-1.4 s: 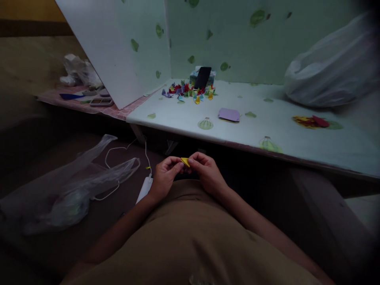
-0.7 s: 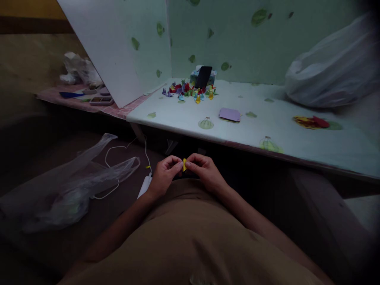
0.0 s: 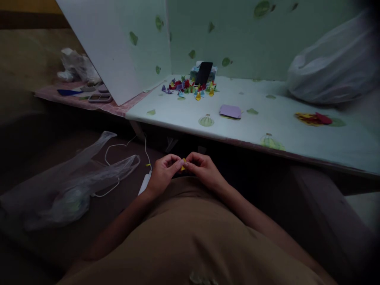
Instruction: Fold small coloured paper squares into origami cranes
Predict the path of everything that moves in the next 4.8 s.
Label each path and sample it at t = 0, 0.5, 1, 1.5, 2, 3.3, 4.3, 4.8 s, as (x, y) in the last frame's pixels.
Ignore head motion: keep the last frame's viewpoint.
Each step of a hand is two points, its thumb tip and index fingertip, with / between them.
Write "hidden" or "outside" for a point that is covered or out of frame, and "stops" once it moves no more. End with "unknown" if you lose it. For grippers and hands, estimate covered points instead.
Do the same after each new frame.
yellow origami crane: (183, 166) (182, 167) (181, 167) (180, 167) (183, 159) stops
left hand: (184, 160)/(183, 164) (185, 161)/(181, 164) (183, 160)/(180, 163) (183, 161)/(175, 159) (185, 161)/(182, 167) (181, 160)/(182, 163) stops
right hand: (182, 163)/(187, 168) (182, 164)/(184, 168) (182, 165)/(185, 170) (181, 166)/(187, 172) (184, 161)/(188, 167) (185, 160)/(186, 164) (182, 162)/(184, 160) (183, 162)/(184, 161)

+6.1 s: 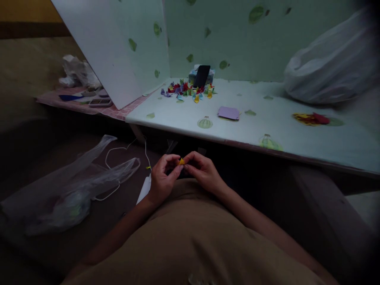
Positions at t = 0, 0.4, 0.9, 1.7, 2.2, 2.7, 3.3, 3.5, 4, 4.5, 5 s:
yellow origami crane: (182, 162) (181, 161) (183, 161) (181, 161) (182, 166) (182, 168) (185, 177) (185, 173) (183, 170) (184, 167) (184, 165)
left hand: (181, 166)/(180, 160) (184, 164)/(180, 165) (182, 163)/(182, 166) (184, 165)/(182, 166) (184, 168)/(182, 169) (185, 171)/(182, 173) (186, 173)/(183, 178) (186, 172)/(183, 176) (188, 172)/(186, 174) (186, 170)/(184, 174) (179, 165)/(182, 170)
right hand: (182, 166)/(184, 165) (182, 166)/(184, 169) (184, 163)/(187, 168) (183, 163)/(185, 168) (181, 167)/(186, 170) (181, 168)/(186, 173) (180, 169)/(186, 176) (182, 165)/(187, 174) (183, 165)/(188, 170) (185, 161)/(188, 169) (184, 163)/(186, 166)

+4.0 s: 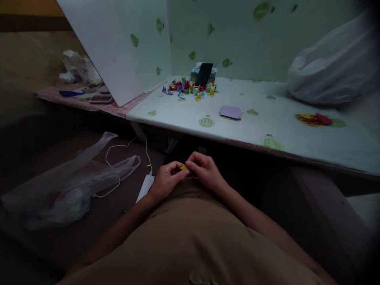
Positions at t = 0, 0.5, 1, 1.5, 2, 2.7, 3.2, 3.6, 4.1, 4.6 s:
left hand: (189, 170)/(187, 173) (187, 168)/(185, 173) (180, 163)/(182, 168) (183, 165)/(183, 167) (182, 165)/(182, 160) stops

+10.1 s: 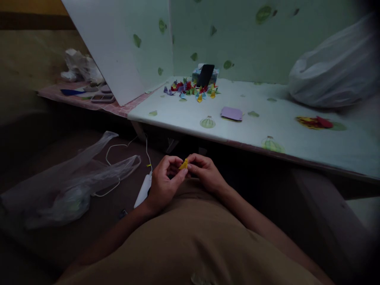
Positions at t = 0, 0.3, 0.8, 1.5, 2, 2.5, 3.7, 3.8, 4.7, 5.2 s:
left hand: (187, 170)/(182, 164) (185, 167)/(183, 166) (182, 165)/(183, 168) (182, 162)/(182, 165) (185, 165)/(182, 163) stops

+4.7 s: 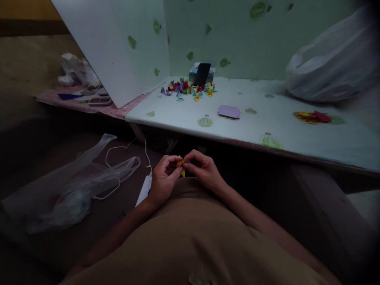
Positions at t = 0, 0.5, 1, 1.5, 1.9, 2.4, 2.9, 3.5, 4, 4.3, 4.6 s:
left hand: (183, 166)/(182, 161) (182, 166)/(179, 163) (182, 167)/(179, 163) (181, 169)/(180, 165) (184, 172)/(180, 169) (179, 171)/(183, 173) (176, 175)/(181, 179) (176, 176)/(179, 181) (175, 174)/(178, 178) (173, 172)/(176, 172) (173, 171)/(178, 169)
right hand: (183, 164)/(185, 166) (185, 161)/(186, 162) (185, 161)/(186, 162) (183, 165)/(185, 165) (185, 162)/(186, 162) (183, 166)/(186, 167) (184, 169)/(186, 174) (186, 170)/(187, 170) (186, 173)/(190, 177) stops

